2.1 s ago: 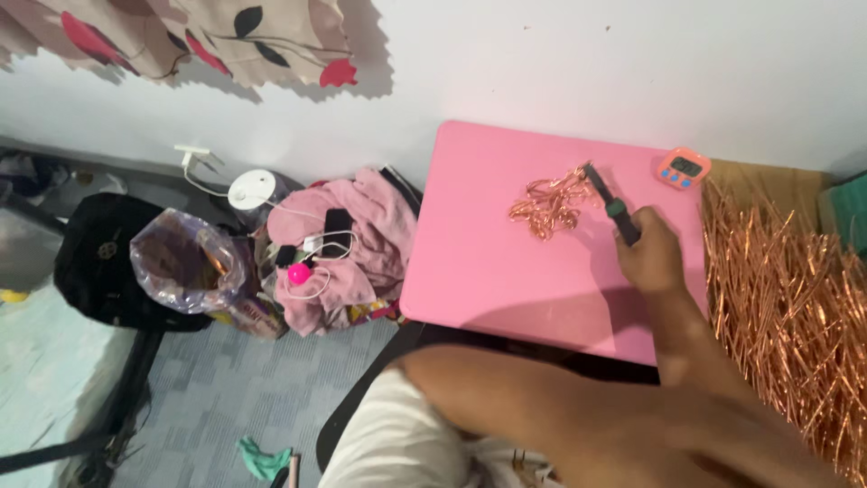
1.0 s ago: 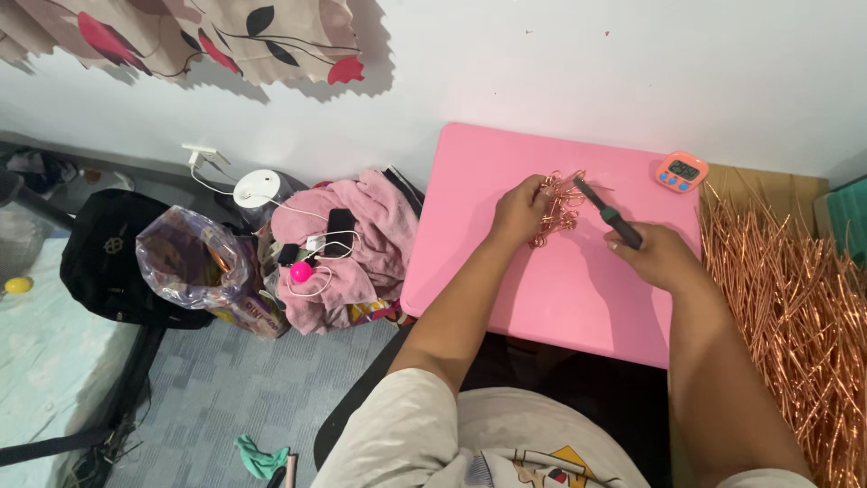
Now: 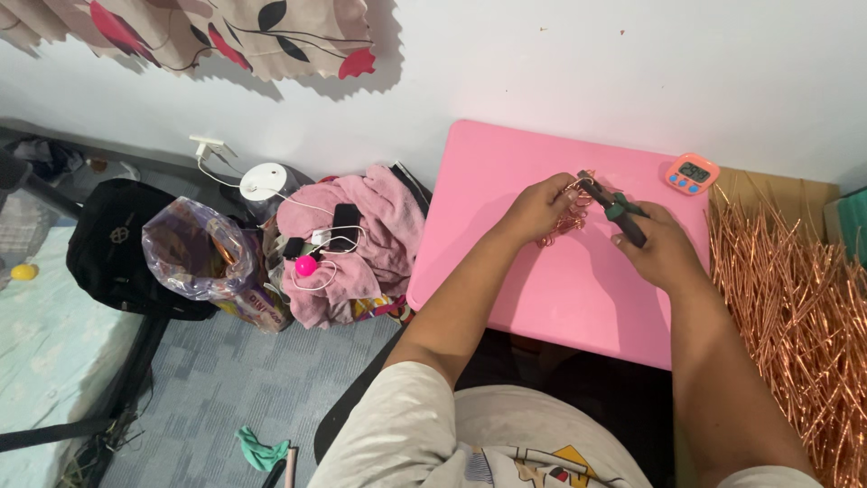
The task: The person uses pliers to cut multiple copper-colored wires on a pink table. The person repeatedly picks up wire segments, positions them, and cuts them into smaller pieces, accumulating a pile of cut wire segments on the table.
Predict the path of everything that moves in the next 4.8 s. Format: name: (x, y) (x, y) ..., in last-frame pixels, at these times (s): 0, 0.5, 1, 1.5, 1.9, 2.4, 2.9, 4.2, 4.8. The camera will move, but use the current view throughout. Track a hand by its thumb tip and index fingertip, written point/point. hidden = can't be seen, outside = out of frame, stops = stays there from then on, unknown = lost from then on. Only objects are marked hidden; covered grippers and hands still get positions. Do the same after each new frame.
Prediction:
green-handled pliers: (616, 209) (615, 211) (602, 212) (593, 214) (592, 211) (592, 210) (608, 210) (603, 226) (598, 222)
copper wire piece: (576, 183) (576, 183) (573, 171) (566, 174) (565, 176) (566, 174) (569, 165) (558, 181) (563, 178)
left hand: (578, 191)/(582, 195) (571, 193)/(573, 196) (564, 187)/(565, 159) (562, 191)/(558, 161) (564, 176)/(564, 193) (566, 174)/(559, 196) (555, 174)/(562, 181) (549, 185)/(555, 175) (560, 184)/(556, 165)
right hand: (614, 241)/(617, 219) (611, 241)/(618, 226) (598, 258)/(586, 229) (595, 260)/(582, 239) (599, 259)/(593, 244) (596, 252)/(600, 245) (606, 260)/(595, 223) (612, 274)/(596, 241) (594, 265)/(588, 248)

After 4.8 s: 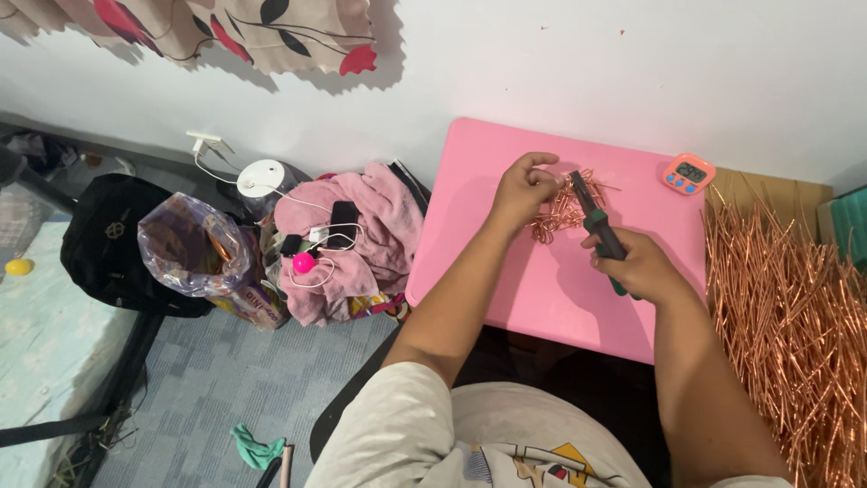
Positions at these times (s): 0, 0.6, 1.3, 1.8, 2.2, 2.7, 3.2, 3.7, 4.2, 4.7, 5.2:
green-handled pliers: (596, 221) (587, 217) (607, 215) (602, 213) (605, 214) (605, 211) (607, 211) (603, 191) (610, 196) (602, 225) (597, 220)
copper wire piece: (562, 178) (529, 160) (566, 173) (564, 177) (566, 173) (565, 172) (566, 175) (558, 170) (545, 163) (562, 178) (555, 168)
left hand: (559, 183)/(555, 164) (537, 157)/(542, 161) (569, 176)/(566, 161) (560, 177)/(559, 197) (553, 171)/(551, 192) (553, 168)/(549, 191) (554, 172)/(549, 193) (551, 171)/(557, 193) (536, 170)/(545, 184) (552, 173)/(541, 196) (550, 162)/(560, 176)
right hand: (592, 264)/(587, 247) (585, 265)/(578, 232) (609, 258)/(602, 244) (599, 254)/(602, 246) (598, 249)/(599, 238) (601, 246)/(603, 239) (596, 241)/(609, 232) (622, 208)/(626, 198) (606, 225)/(617, 210) (616, 256)/(602, 260) (595, 250)/(590, 240)

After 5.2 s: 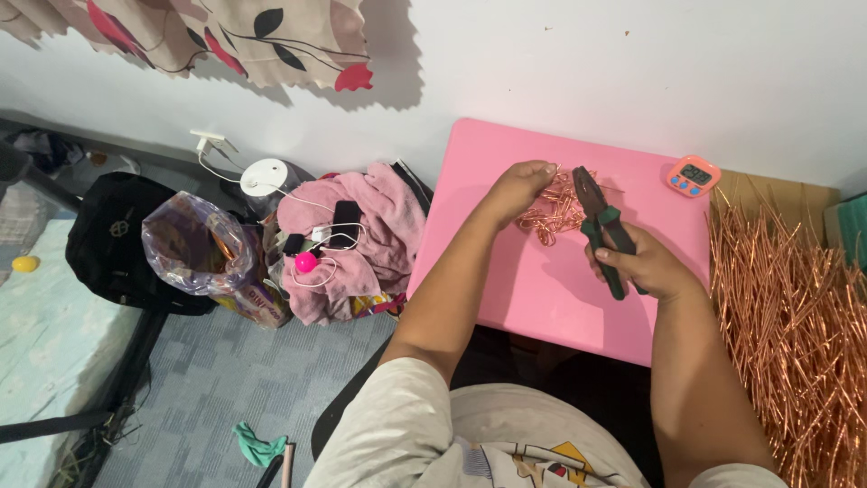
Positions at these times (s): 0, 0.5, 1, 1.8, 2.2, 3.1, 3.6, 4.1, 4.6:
green-handled pliers: (600, 222) (614, 202) (627, 205) (617, 206) (615, 203) (614, 218) (603, 227) (607, 228) (613, 229)
copper wire piece: (559, 171) (573, 164) (575, 167) (580, 171) (576, 172) (562, 164) (561, 191) hidden hidden
left hand: (554, 164)/(565, 179) (570, 163)/(567, 180) (563, 166)/(556, 189) (577, 169)/(577, 189) (575, 169)/(574, 192) (564, 172)/(563, 166) (547, 198)/(548, 196) (552, 215)/(561, 204) (616, 243)/(624, 236)
right hand: (598, 253)/(593, 243) (618, 225)/(624, 214) (623, 251)/(610, 216) (620, 247)/(612, 229) (617, 234)/(615, 227) (610, 253)/(618, 236) (601, 257)/(617, 240) (615, 249)/(621, 235) (712, 240)/(717, 233)

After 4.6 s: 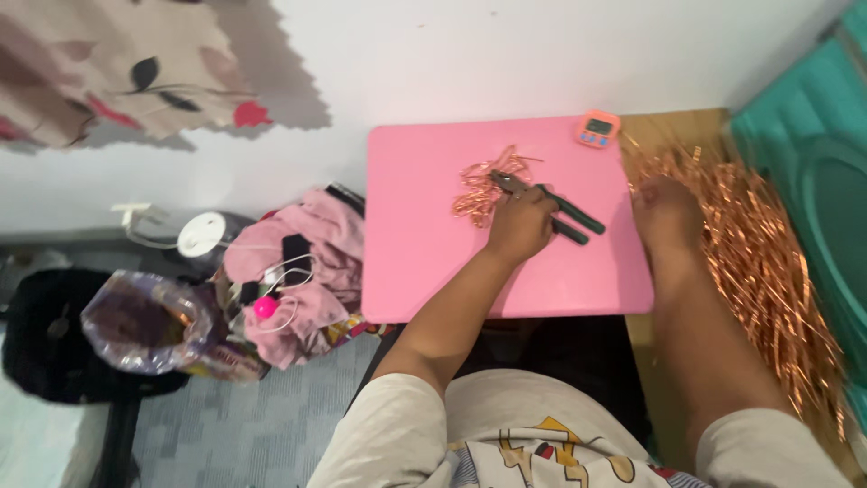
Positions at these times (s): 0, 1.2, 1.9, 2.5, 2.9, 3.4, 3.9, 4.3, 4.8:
green-handled pliers: (545, 207) (544, 197) (517, 204) (543, 205) (551, 183) (547, 170) (547, 179) (551, 183) (545, 196)
copper wire piece: hidden hidden (495, 160) (471, 226) (461, 208) (466, 191) (464, 198) (468, 178) (482, 187)
left hand: (550, 220)/(555, 212) (599, 228)/(604, 221) (500, 168)/(506, 172) (505, 187)/(508, 191) (484, 176)/(486, 183) (481, 172)/(484, 180) (485, 172)/(486, 179) (492, 162)/(494, 158) (506, 176)/(511, 178)
right hand: (638, 198)/(640, 190) (687, 200)/(691, 199) (527, 207)/(526, 198) (566, 236)/(578, 222) (555, 217)/(554, 210) (556, 211)/(556, 197) (555, 215)/(557, 216) (562, 213)/(561, 223) (558, 224)/(549, 239)

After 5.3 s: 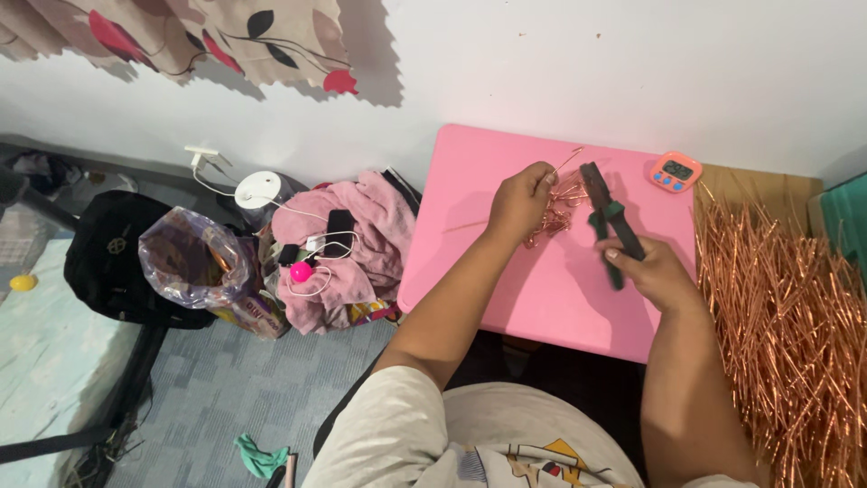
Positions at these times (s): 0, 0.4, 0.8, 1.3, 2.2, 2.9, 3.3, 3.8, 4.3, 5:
copper wire piece: (522, 201) (511, 220) (509, 224) (504, 227) (511, 216) (515, 217) (514, 217) (515, 213) stops
right hand: (607, 255)/(601, 248) (614, 245)/(617, 223) (605, 247)/(614, 231) (604, 247)/(615, 241) (607, 258)/(599, 254) (617, 252)/(615, 237) (613, 258)/(611, 241) (611, 258)/(606, 228) (608, 255)/(588, 229) (594, 257)/(584, 229)

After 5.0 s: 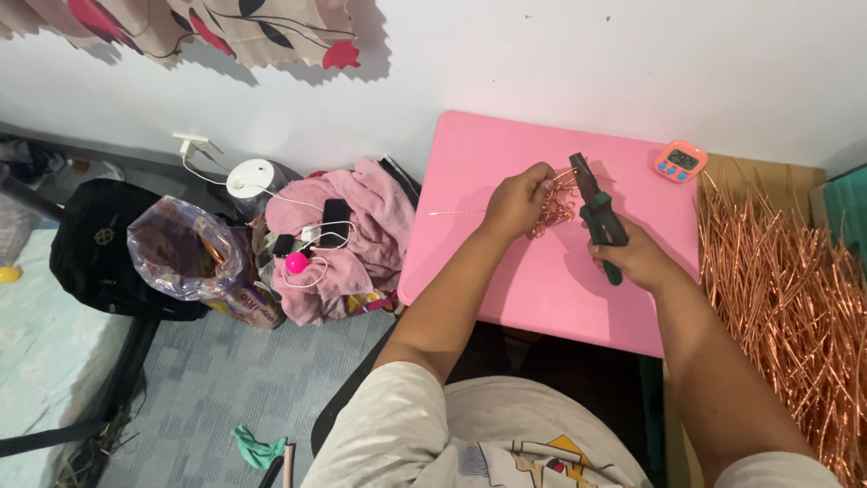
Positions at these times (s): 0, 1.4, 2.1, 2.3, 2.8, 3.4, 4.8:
green-handled pliers: (596, 207) (599, 201) (604, 203) (605, 204) (617, 204) (611, 224) (610, 214)
right hand: (594, 250)/(584, 222) (598, 244)/(597, 212) (601, 233)/(620, 218) (625, 230)/(629, 199) (635, 239)/(637, 187) (620, 274)/(597, 231) (617, 246)/(636, 221)

